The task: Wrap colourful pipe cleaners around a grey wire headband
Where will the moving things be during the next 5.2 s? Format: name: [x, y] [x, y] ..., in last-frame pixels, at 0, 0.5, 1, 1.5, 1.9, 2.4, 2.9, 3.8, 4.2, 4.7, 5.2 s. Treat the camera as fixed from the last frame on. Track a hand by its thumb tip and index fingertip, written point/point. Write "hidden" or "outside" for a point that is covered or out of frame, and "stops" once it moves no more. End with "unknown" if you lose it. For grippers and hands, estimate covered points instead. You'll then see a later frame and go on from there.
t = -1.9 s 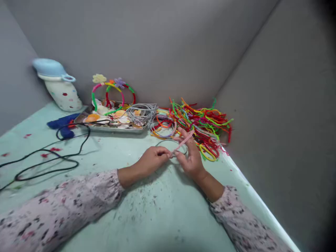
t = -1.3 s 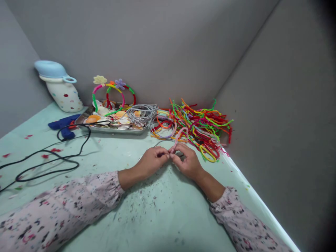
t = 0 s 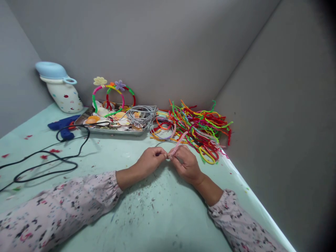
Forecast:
pink pipe cleaner: [182, 138] [181, 144] [189, 149] [196, 169] [202, 182] [194, 195] [192, 196] [184, 196] [190, 195] [194, 193] [173, 156]
right hand: [171, 157]/[169, 158] [171, 162]/[166, 160] [172, 164]/[166, 162] [169, 160]/[169, 155] [170, 159]/[168, 156] [170, 157]/[169, 157] [171, 157]/[169, 158] [172, 156]/[169, 158] [172, 156]/[171, 155] [172, 157]/[170, 156] [173, 158]/[169, 148]

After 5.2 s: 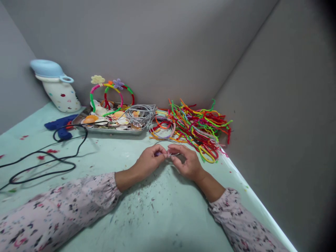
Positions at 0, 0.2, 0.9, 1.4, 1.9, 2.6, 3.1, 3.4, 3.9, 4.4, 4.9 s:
pink pipe cleaner: [172, 155] [170, 151] [171, 150] [173, 147] [172, 150] [171, 148] [177, 140] [170, 139] [174, 138] [182, 140] [181, 147]
right hand: [173, 158]/[169, 148] [173, 154]/[170, 146] [172, 152]/[173, 149] [172, 151]/[175, 152] [173, 150]/[175, 149] [172, 153]/[169, 152] [177, 152]/[175, 136] [174, 154]/[171, 143] [172, 155]/[170, 154] [170, 155]/[170, 156] [171, 158]/[169, 158]

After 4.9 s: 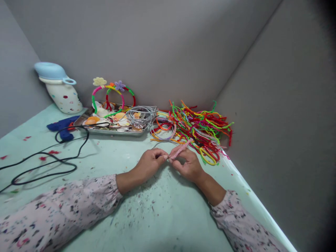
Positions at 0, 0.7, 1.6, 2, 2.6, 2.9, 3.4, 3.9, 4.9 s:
pink pipe cleaner: [182, 148] [196, 163] [197, 171] [200, 175] [206, 188] [202, 190] [202, 191] [199, 192] [171, 157]

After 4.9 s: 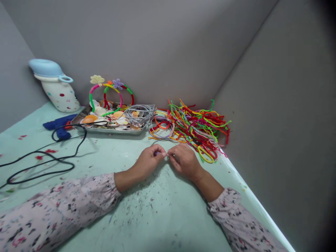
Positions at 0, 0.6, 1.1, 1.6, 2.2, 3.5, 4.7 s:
pink pipe cleaner: [169, 155] [167, 152] [167, 146] [169, 145] [171, 144] stops
right hand: [170, 156]/[168, 156] [170, 157]/[166, 148] [172, 155]/[167, 146] [170, 151]/[171, 147] [171, 150]/[173, 150] [170, 150]/[171, 149] [175, 152]/[174, 137]

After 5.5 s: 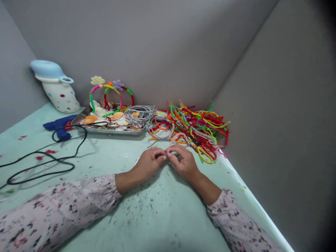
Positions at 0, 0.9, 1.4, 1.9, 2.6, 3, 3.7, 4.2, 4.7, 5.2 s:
pink pipe cleaner: [174, 143] [177, 138] [173, 143] [176, 149] [182, 155] [185, 156] [190, 163] [191, 176] [191, 179] [181, 183]
left hand: [166, 157]/[169, 159] [166, 155]/[167, 160] [164, 155]/[165, 159] [165, 154]/[166, 158] [166, 153]/[165, 160] [167, 155]/[167, 159] [166, 156]/[166, 160] [164, 154]/[166, 160] [163, 155]/[164, 154] [164, 155]/[164, 156]
right hand: [169, 154]/[166, 154] [171, 153]/[170, 156] [169, 158]/[166, 158] [170, 162]/[166, 160] [172, 157]/[169, 155] [171, 156]/[169, 154] [170, 158]/[169, 154] [168, 161]/[166, 155] [168, 159]/[167, 158] [169, 157]/[168, 158]

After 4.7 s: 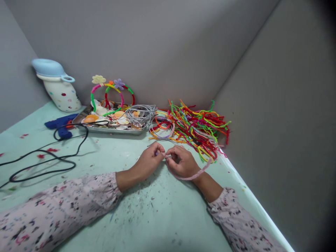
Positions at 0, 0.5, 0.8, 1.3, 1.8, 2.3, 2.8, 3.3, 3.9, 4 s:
pink pipe cleaner: [191, 178] [182, 182] [182, 183] [181, 186] [188, 185] [167, 148] [168, 147] [170, 146] stops
left hand: [164, 154]/[164, 153] [164, 154]/[165, 155] [164, 153]/[165, 155] [164, 154]/[165, 155] [165, 154]/[164, 155] [168, 156]/[165, 156] [168, 159]/[166, 159] [168, 158]/[169, 160] stops
right hand: [169, 158]/[167, 157] [170, 156]/[169, 157] [169, 156]/[168, 157] [170, 157]/[167, 156] [169, 160]/[165, 153] [170, 155]/[168, 148] [169, 153]/[169, 146] [171, 152]/[172, 148] [172, 151]/[174, 150] [172, 151]/[174, 151]

